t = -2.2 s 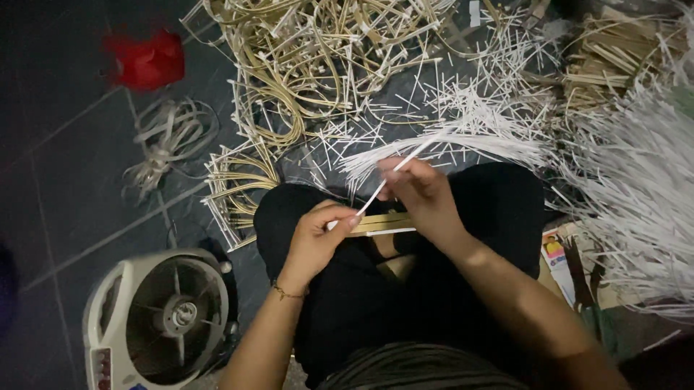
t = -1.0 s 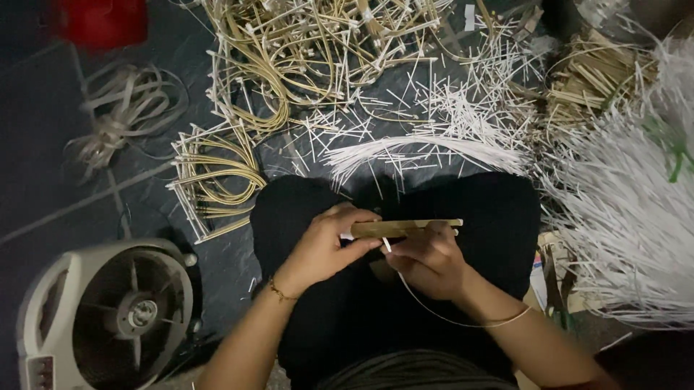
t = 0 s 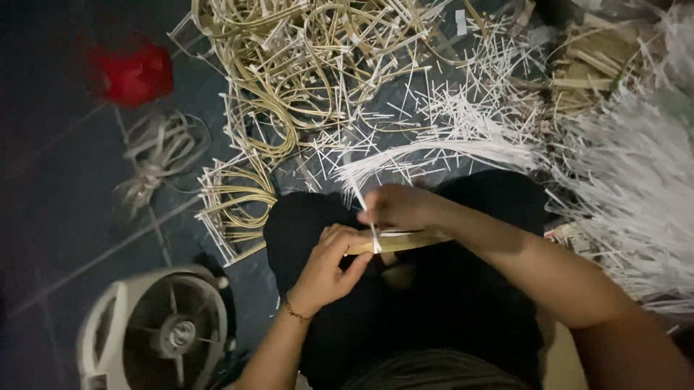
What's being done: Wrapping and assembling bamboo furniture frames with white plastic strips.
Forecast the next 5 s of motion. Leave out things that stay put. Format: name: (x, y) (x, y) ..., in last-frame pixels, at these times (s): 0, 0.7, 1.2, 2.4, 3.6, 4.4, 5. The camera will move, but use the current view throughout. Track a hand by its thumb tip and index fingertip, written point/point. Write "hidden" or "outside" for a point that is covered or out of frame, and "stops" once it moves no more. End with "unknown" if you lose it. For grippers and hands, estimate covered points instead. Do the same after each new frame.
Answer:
U-shaped double bamboo frame with white crossbars: (390, 242) (394, 226) (388, 232) (384, 234) (376, 213) (324, 199) (338, 192)
white plastic strip: (363, 206) (382, 282) (356, 182) (375, 214) (291, 182) (355, 205) (353, 206)
left hand: (371, 257)/(370, 242) (365, 237)/(367, 233) (367, 245)/(366, 221) (362, 247)/(366, 230) (292, 190)/(291, 172) (338, 222)/(352, 224) (343, 230)/(356, 224)
right hand: (361, 221)/(381, 224) (379, 279)/(377, 273) (355, 206)/(369, 215) (375, 198)/(385, 207) (452, 150)/(432, 124) (355, 199)/(357, 194) (352, 210)/(359, 206)

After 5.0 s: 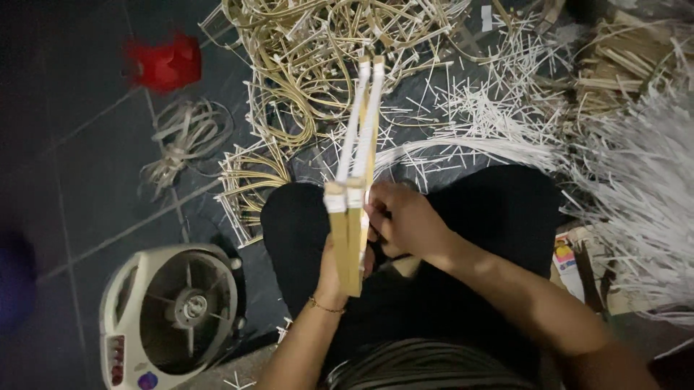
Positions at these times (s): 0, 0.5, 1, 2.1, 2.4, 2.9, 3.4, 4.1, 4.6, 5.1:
U-shaped double bamboo frame with white crossbars: (354, 190) (359, 185) (360, 180) (339, 194) (357, 193) (361, 190) (361, 188) (329, 192) (326, 216) (359, 197)
white plastic strip: (368, 206) hidden hidden (384, 196) (378, 206) (378, 203) (383, 193) (357, 227) (376, 217) (386, 209)
left hand: (356, 228)/(370, 223) (360, 226)/(370, 222) (361, 226)/(367, 224) (356, 210)/(371, 222) (349, 218)/(367, 210) (348, 221)/(369, 211) (346, 205)/(375, 207) (356, 217)/(364, 214) (362, 219)/(381, 231) (332, 223)/(362, 214)
right hand: (366, 209)/(373, 206) (366, 225)/(365, 216) (368, 222)/(368, 215) (384, 200)/(387, 199) (380, 201)/(387, 201) (377, 204)/(388, 204) (384, 205)/(390, 204) (417, 201)/(410, 209) (369, 206)/(358, 216) (388, 218)/(397, 223)

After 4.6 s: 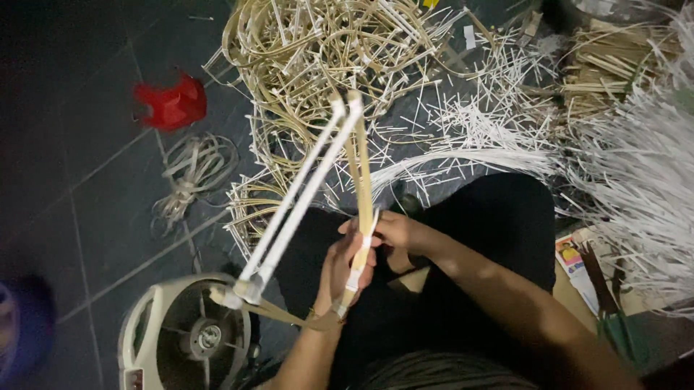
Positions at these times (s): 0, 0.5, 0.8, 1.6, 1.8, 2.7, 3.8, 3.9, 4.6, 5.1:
U-shaped double bamboo frame with white crossbars: (320, 233) (351, 212) (360, 200) (280, 199) (290, 171) (310, 184) (336, 183) (330, 182) (339, 182) (332, 187)
white plastic strip: (370, 231) (378, 222) (377, 221) (385, 248) (385, 261) (415, 280) (432, 208) (409, 238) (425, 283) (418, 289)
green-handled scissors: (607, 304) (607, 304) (607, 304) (607, 304) (599, 277) (625, 336) (485, 286) (487, 287) (489, 282) (495, 278)
left hand: (355, 233)/(375, 243) (328, 239)/(356, 228) (360, 232)/(363, 228) (344, 212)/(359, 217) (353, 209)/(365, 204) (384, 215)/(396, 212) (406, 225)/(415, 223) (401, 221)/(412, 216) (407, 227)/(417, 220) (405, 228)/(417, 226)
right hand: (362, 221)/(353, 231) (381, 230)/(390, 234) (372, 244)/(372, 234) (424, 276)/(417, 281) (570, 273)/(601, 239) (596, 332)/(600, 337) (481, 299)/(495, 270) (486, 304)/(498, 276) (481, 294)/(493, 265) (492, 292)/(501, 264)

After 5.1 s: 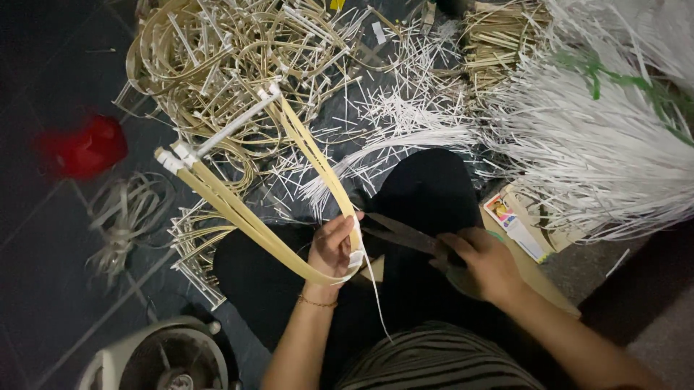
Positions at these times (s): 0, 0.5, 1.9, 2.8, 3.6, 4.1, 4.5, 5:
U-shaped double bamboo frame with white crossbars: (271, 193) (291, 192) (371, 236) (298, 109) hidden hidden hidden hidden
left hand: (349, 220)/(361, 216) (362, 224)/(372, 218) (303, 218)/(307, 212) (263, 246)/(257, 232) outside outside outside outside
right hand: (438, 264)/(440, 236) (429, 268)/(433, 239) (431, 222)/(418, 212) (343, 108)/(356, 102) (380, 188)/(383, 186) (369, 185)/(374, 180) (370, 190)/(373, 186) (362, 133)/(362, 132)

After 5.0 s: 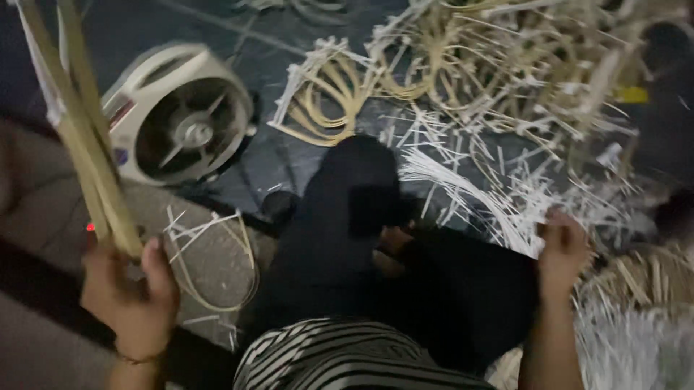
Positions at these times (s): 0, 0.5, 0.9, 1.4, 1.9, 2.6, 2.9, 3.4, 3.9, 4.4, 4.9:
U-shaped double bamboo frame with white crossbars: (78, 125) (481, 97) (464, 147) (406, 145) (376, 282) (372, 277) (372, 272) (370, 269) (369, 265) (369, 262) (366, 258)
left hand: (152, 242)/(133, 247) (452, 131)/(456, 123) (427, 159)/(429, 147) (312, 134)/(313, 111) (349, 209)/(341, 188) (332, 316)/(316, 292) (332, 306)/(317, 286) (327, 309)/(313, 289) stops
right hand: (557, 220)/(553, 215) (615, 257)/(613, 260) (579, 186)/(582, 185) (544, 210)/(546, 194) (431, 280)/(426, 257) (430, 275)/(424, 252) (433, 278)/(423, 249) (430, 281)/(421, 251) (430, 274)/(420, 244) (427, 275)/(417, 245) (423, 282)/(421, 259)

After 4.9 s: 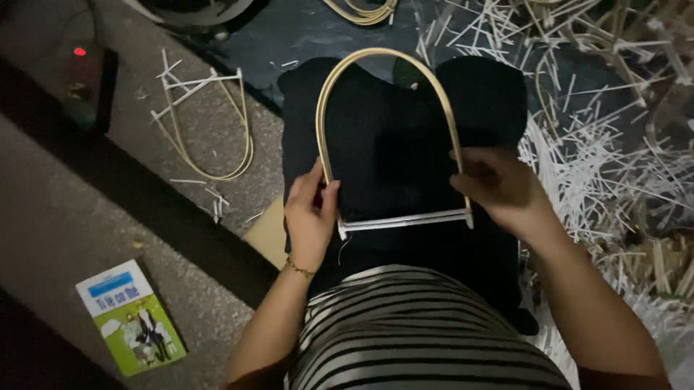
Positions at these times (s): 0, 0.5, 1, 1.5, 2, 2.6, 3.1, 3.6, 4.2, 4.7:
U-shaped double bamboo frame with white crossbars: (393, 146) (399, 120) (427, 107) (420, 131) (418, 142) (427, 140) (364, 169) (333, 183) (429, 156) (432, 161)
white plastic strip: hidden hidden hidden hidden hidden hidden hidden hidden outside (646, 138)
left hand: (336, 185)/(323, 160) (332, 163)/(331, 146) (363, 119)/(360, 97) (361, 138)/(357, 113) (393, 137)/(389, 149) (406, 153)/(408, 132) unknown
right hand: (451, 182)/(454, 160) (473, 176)/(479, 144) (470, 149)/(479, 128) (469, 156)/(481, 108) (445, 142)/(436, 146) (442, 160)/(438, 139) (545, 196)/(547, 199) (513, 238)/(511, 238) (660, 131)/(666, 120) (602, 137)/(598, 121)

